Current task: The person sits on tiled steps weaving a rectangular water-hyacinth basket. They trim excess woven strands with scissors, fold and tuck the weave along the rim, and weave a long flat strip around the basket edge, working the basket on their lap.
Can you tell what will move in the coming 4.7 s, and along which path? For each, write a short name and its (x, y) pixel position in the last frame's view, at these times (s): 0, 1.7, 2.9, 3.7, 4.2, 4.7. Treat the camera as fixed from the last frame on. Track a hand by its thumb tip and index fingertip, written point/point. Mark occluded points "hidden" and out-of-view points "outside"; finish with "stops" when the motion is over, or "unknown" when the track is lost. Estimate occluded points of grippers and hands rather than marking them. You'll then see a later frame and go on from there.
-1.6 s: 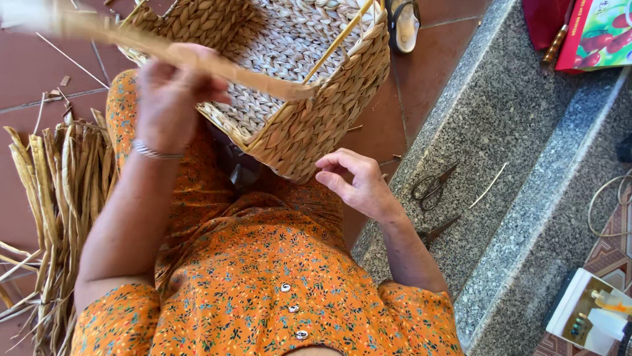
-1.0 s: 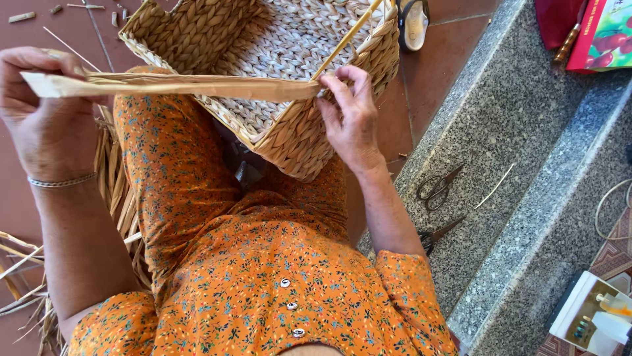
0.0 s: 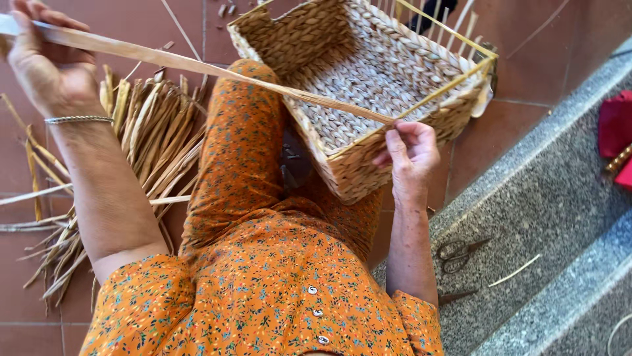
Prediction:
long flat water-hyacinth strip: (197, 67) (192, 63) (151, 53) (165, 65) (188, 41) (200, 20)
right hand: (392, 132)/(404, 126) (361, 111)/(362, 86) (351, 137)/(365, 140) (351, 138)/(361, 139) (351, 137)/(367, 135) (363, 162)/(369, 168)

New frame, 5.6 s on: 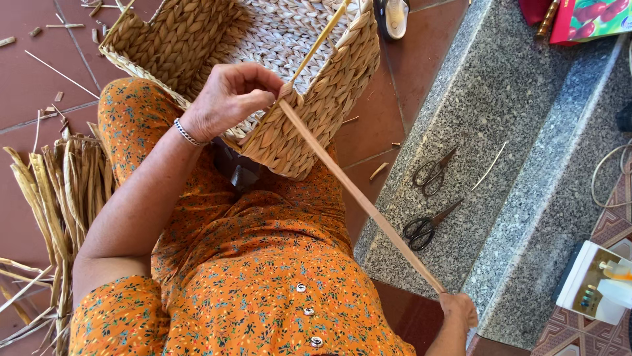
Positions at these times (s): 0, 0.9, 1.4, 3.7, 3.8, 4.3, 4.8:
long flat water-hyacinth strip: (367, 203) (369, 199) (292, 177) (121, 92) (114, 86) (25, 84) (20, 133)
left hand: (275, 96)/(281, 87) (278, 104)/(271, 102) (281, 108)/(271, 105) unknown
right hand: (436, 287)/(448, 300) (299, 141)/(310, 150) (310, 164)/(293, 169) (310, 88)/(322, 77) (309, 87)/(320, 76) (308, 91)/(322, 80) (304, 91)/(317, 83)

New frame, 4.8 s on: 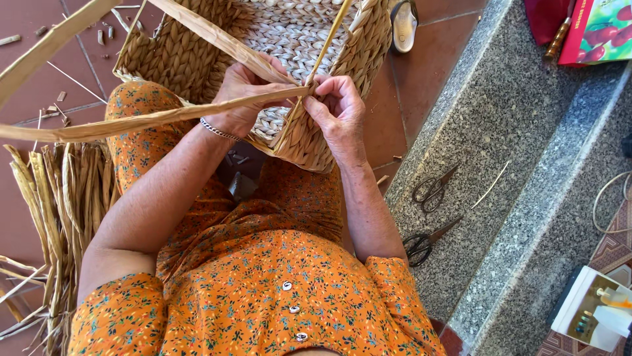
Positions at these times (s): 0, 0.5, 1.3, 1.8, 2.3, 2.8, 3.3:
long flat water-hyacinth strip: (20, 132) (12, 74) (172, 11) (368, 188) (357, 188) (342, 160) (282, 179)
left hand: (286, 82)/(282, 70) (288, 81)/(289, 77) (288, 80)/(292, 82) (289, 105)/(293, 89) (295, 105)/(288, 91) (292, 108)/(293, 86) (290, 108)/(287, 85)
right hand: (308, 99)/(321, 92) (306, 102)/(312, 92) (402, 171)/(406, 171) (433, 269)/(445, 274) (394, 192)/(394, 188) (317, 143)/(325, 151) (315, 170)/(311, 178)

